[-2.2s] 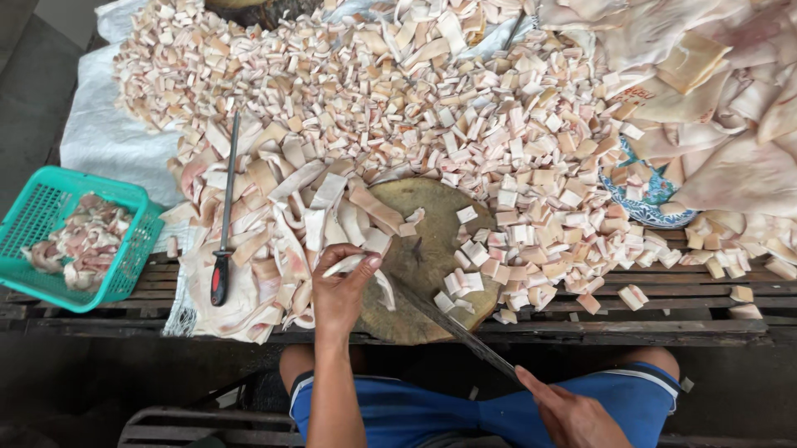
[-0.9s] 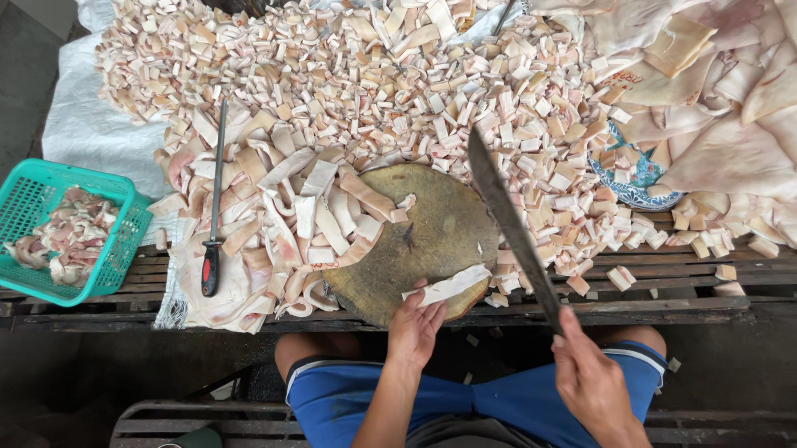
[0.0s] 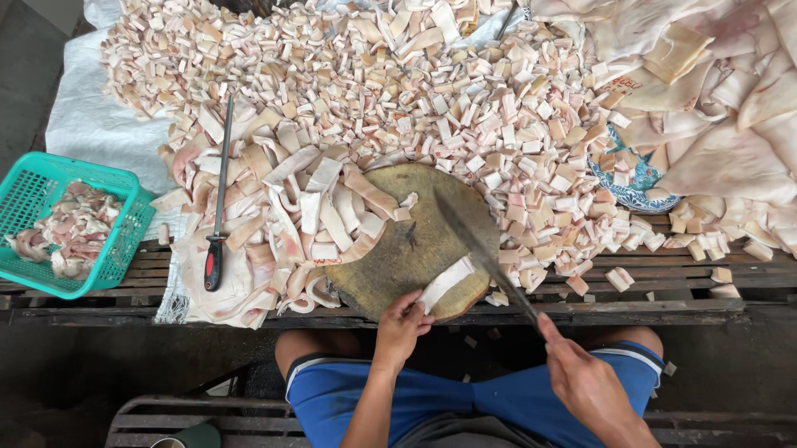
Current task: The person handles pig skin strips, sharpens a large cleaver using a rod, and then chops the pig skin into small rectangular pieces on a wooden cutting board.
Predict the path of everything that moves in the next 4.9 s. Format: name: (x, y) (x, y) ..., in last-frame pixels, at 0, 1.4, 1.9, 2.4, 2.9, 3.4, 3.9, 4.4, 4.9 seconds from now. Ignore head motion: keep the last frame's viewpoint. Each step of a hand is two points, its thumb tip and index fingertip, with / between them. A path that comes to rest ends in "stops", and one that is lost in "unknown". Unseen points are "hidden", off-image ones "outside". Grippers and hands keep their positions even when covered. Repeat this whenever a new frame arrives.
large dark cleaver: (496, 271) (493, 286) (476, 282) (459, 283) (470, 291) (510, 248) (501, 259) (478, 275) (471, 278)
pale pig skin strip: (442, 285) (459, 277) (453, 283) (447, 289) hidden hidden hidden hidden hidden
long curved pig skin strip: (356, 248) (356, 248) (356, 248) (356, 248) (358, 248) (400, 269) (431, 275) (444, 286) (443, 289)
left hand: (421, 303)/(422, 293) (451, 295)/(444, 284) (450, 300)/(441, 285) (446, 301)/(440, 293) (373, 260)/(358, 237) (421, 276)/(418, 258) (403, 283)/(411, 272) (423, 310)/(428, 296) (429, 311)/(435, 295)
right hand: (550, 360)/(546, 315) (559, 360)/(543, 319) (534, 358)/(525, 316) (526, 365)/(513, 321) (535, 361)/(522, 320) (543, 321)/(544, 282) (537, 341)/(540, 299) (537, 364)/(526, 316) (530, 362)/(518, 316)

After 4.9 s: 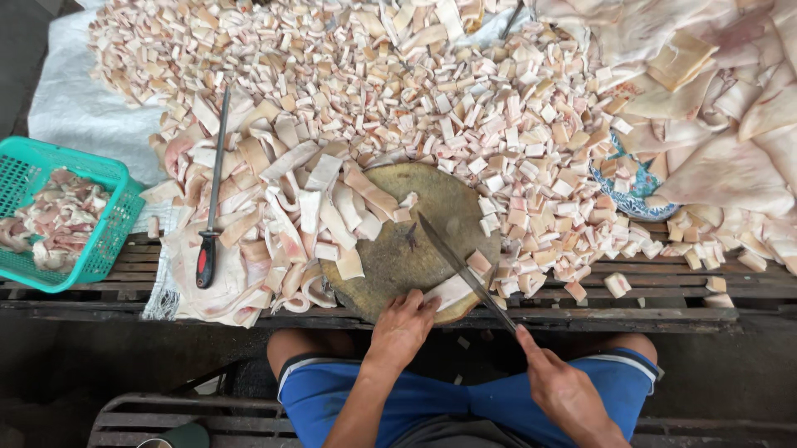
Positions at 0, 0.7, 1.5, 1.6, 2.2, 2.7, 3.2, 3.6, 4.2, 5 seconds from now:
large dark cleaver: (473, 281) (512, 260) (464, 289) (459, 290) (468, 276) (462, 281) (455, 295) (459, 299) (530, 243) (534, 260)
long flat pig skin strip: (341, 238) (341, 238) (341, 238) (341, 238) (341, 238) (341, 238) (341, 238) (342, 232) (355, 226) (441, 278)
left hand: (431, 314)/(437, 298) (438, 311)/(443, 291) (433, 321)/(435, 302) (432, 319)/(434, 300) (434, 321)/(431, 305) (440, 316)/(431, 307) (430, 313)/(426, 310) (369, 269)/(344, 258) (378, 259)/(372, 249) (403, 296)/(411, 295)
right hand: (531, 368)/(520, 321) (547, 365)/(557, 331) (521, 369)/(515, 329) (522, 372)/(510, 329) (528, 376)/(524, 331) (524, 376)/(517, 332) (513, 376)/(507, 334) (524, 369)/(513, 327) (554, 315)/(558, 279) (559, 338)/(565, 299)

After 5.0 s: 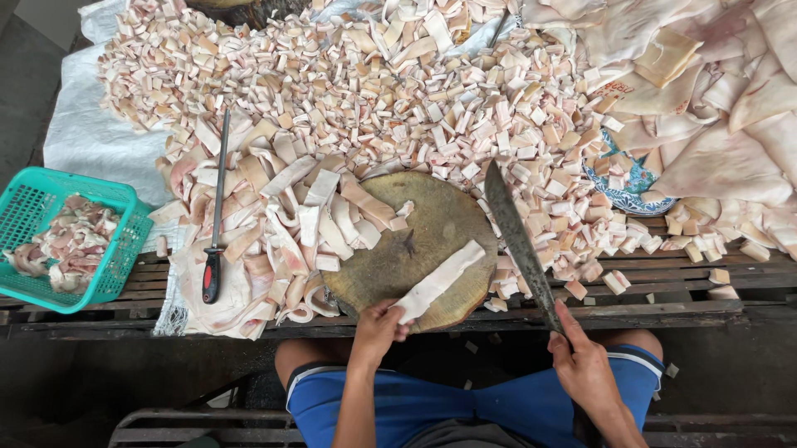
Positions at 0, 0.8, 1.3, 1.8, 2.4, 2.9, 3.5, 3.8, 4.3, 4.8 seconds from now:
large dark cleaver: (528, 261) (525, 256) (513, 262) (502, 262) (491, 260) (481, 273) (439, 298) (480, 265) (452, 308) (493, 258)
long flat pig skin strip: (437, 283) (429, 291) (427, 297) (424, 301) (428, 302) (427, 303) (423, 302) (422, 299) hidden hidden
left hand: (399, 303)/(408, 301) (393, 304)/(399, 299) (396, 307)/(402, 301) (400, 309)/(407, 303) (410, 310)/(418, 305) (413, 308)/(419, 301) (418, 305)/(412, 300) (424, 312)/(410, 296) (365, 278)/(361, 270) (389, 218)/(388, 199)
right hand: (556, 338)/(560, 299) (570, 356)/(576, 315) (560, 361)/(565, 320) (550, 364)/(553, 323) (531, 365)/(536, 334) (520, 366)/(519, 333) (506, 378)/(491, 334) (528, 372)/(534, 340) (516, 393)/(506, 349) (535, 325)/(534, 285)

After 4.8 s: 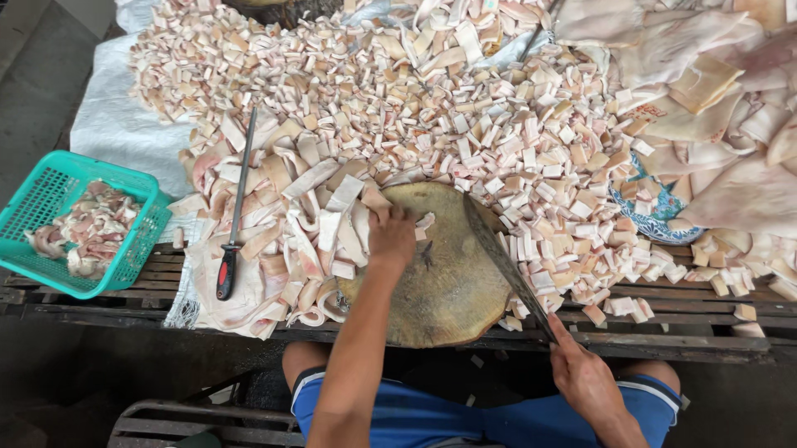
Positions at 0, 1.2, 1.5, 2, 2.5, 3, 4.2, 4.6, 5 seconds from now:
large dark cleaver: (513, 276) (495, 295) (540, 272) (521, 280) (524, 285) (482, 325) (533, 289) (585, 272) (534, 286)
tan pig skin strip: (386, 210) (465, 306) (464, 307) (461, 315) (460, 315) (453, 326) hidden hidden hidden
wide white pig skin strip: (344, 194) (344, 194) (344, 194) (344, 194) (344, 194) (344, 194) (476, 304) (472, 308) (466, 316)
left hand: (408, 227)/(408, 208) (458, 327)/(451, 298) (462, 323)/(456, 303) (455, 337)/(447, 323) (463, 335)/(449, 328) (430, 321)/(420, 321) (462, 325)/(459, 293) (446, 341)/(439, 313) (446, 338)/(439, 320)
right hand: (554, 348)/(555, 307) (545, 384)/(542, 343) (579, 392)/(592, 358) (567, 398)/(575, 364) (565, 400)/(575, 366) (548, 425)/(540, 378) (564, 380)/(573, 339) (588, 385)/(609, 357) (580, 394)/(590, 355)

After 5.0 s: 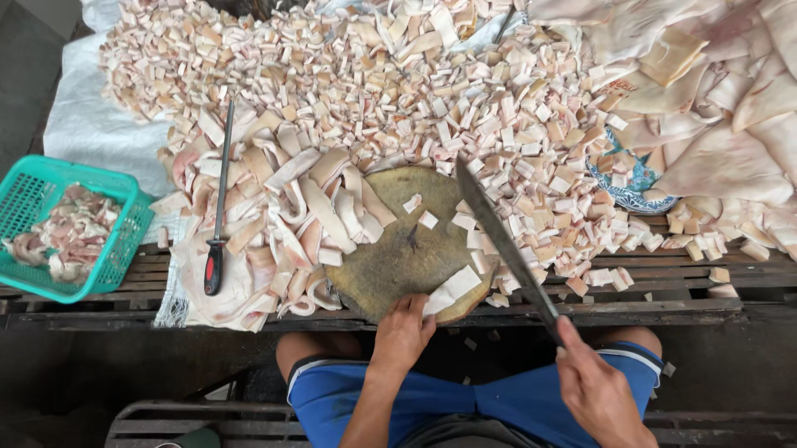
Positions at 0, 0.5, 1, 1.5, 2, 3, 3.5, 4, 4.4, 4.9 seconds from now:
large dark cleaver: (513, 259) (505, 255) (508, 255) (504, 254) (498, 256) (481, 243) (526, 252) (540, 232) (493, 269) (484, 269)
white pig skin strip: (347, 215) (347, 215) (347, 215) (347, 215) (347, 215) (339, 210) (420, 251) (436, 291) (434, 299) (432, 299)
left hand: (432, 317)/(424, 299) (433, 317)/(429, 301) (439, 313)/(431, 302) (442, 304)/(433, 296) (437, 308)/(423, 298) (343, 232)/(305, 209) (404, 269)/(413, 262) (420, 327)/(411, 297) (419, 324)/(412, 302) (425, 322)/(416, 303)
right hand: (561, 358)/(568, 320) (555, 357)/(560, 318) (556, 360)/(562, 325) (549, 362)/(558, 327) (545, 367)/(552, 332) (530, 313)/(524, 275) (552, 337)/(559, 296) (564, 350)/(585, 320) (550, 363)/(551, 320) (544, 366)/(543, 324)

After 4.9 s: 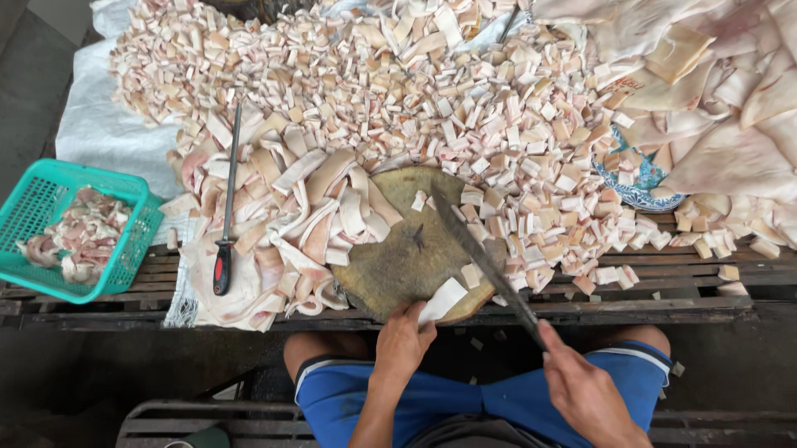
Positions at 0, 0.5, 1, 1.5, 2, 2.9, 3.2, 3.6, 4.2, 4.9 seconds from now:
large dark cleaver: (491, 273) (487, 273) (484, 270) (472, 279) (468, 284) (481, 243) (544, 186) (519, 254) (484, 275) (492, 262)
short pig skin strip: (352, 213) (352, 213) (352, 213) (352, 213) (352, 213) (346, 205) (343, 201) (453, 266) (460, 286) (451, 295)
left hand: (432, 325)/(423, 306) (438, 321)/(428, 302) (444, 317)/(431, 295) (433, 322)/(424, 306) (435, 323)/(422, 311) (369, 226)/(345, 204) (351, 210)/(345, 198) (441, 283)/(444, 264) (443, 320)/(444, 298) (435, 319)/(442, 302)
right hand: (551, 370)/(550, 328) (546, 370)/(545, 327) (544, 371)/(546, 332) (537, 374)/(534, 332) (533, 380)/(530, 341) (539, 308)/(530, 272) (568, 239)/(569, 204) (545, 324)/(550, 285) (545, 363)/(535, 319) (547, 357)/(549, 316)

